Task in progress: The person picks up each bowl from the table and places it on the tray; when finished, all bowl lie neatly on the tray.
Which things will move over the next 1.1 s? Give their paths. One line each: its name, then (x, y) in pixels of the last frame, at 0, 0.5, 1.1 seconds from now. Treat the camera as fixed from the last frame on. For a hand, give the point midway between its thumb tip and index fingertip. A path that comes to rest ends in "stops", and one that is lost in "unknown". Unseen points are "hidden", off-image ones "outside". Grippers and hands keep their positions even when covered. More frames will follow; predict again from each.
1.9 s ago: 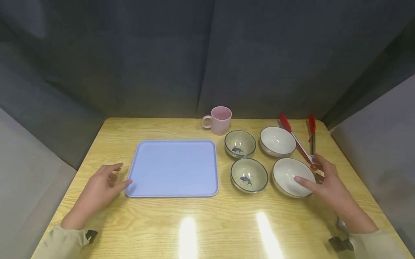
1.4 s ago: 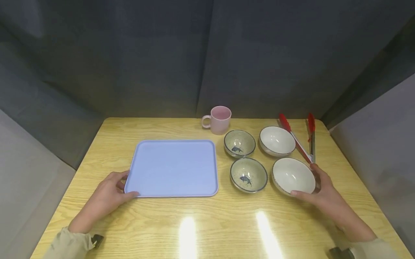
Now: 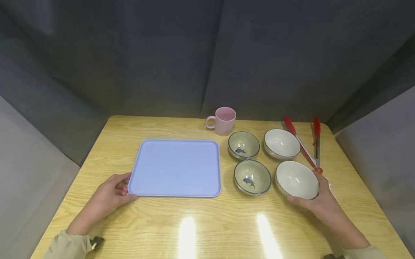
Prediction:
white bowl with dark rim: (296, 181) (296, 175) (275, 158)
right hand: (306, 181) (307, 175) (284, 159)

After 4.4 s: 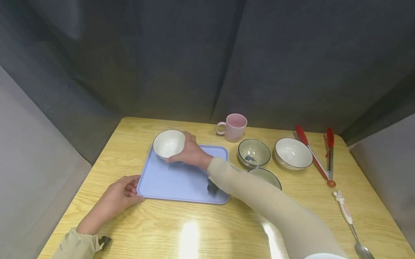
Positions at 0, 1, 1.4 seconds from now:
right hand: (181, 145) (188, 141) (192, 131)

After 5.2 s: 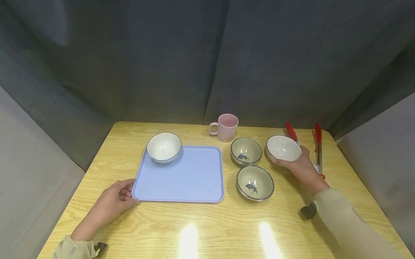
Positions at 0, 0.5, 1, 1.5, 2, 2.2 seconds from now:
white bowl with dark rim: (284, 150) (283, 149) (285, 144) (281, 139) (270, 136) (267, 135)
right hand: (291, 150) (290, 150) (292, 146) (286, 140) (279, 136) (274, 135)

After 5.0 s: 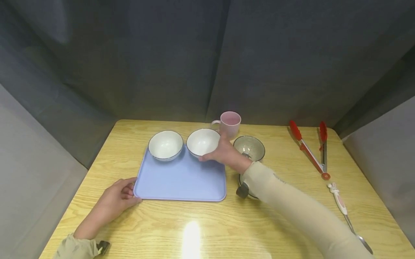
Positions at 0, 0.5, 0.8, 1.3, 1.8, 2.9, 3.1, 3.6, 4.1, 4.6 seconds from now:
right hand: (215, 143) (212, 146) (212, 146) (211, 147) (213, 146) (226, 140) (233, 144) (253, 148) (267, 162) (267, 174)

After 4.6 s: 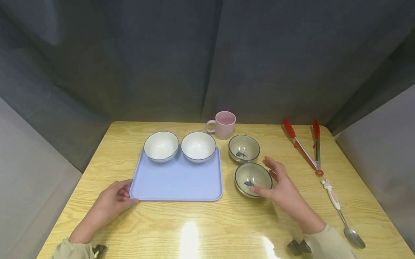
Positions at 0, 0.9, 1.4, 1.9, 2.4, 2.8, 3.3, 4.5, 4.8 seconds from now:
gray-green bowl with fish design: (253, 181) (253, 180) (252, 180) (251, 180) (251, 179) (247, 178) (236, 178) (184, 176) (171, 175)
right hand: (263, 172) (258, 177) (258, 178) (257, 178) (257, 177) (252, 175) (242, 176) (192, 173) (180, 172)

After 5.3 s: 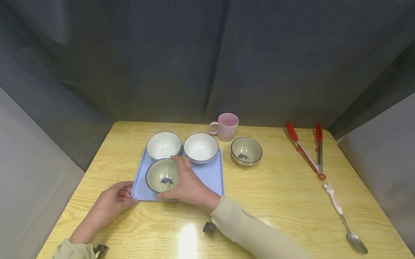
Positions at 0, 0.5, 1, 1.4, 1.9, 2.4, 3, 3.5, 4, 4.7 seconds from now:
right hand: (172, 174) (169, 176) (168, 177) (166, 177) (167, 176) (172, 176) (184, 175) (200, 173) (228, 162) (249, 149)

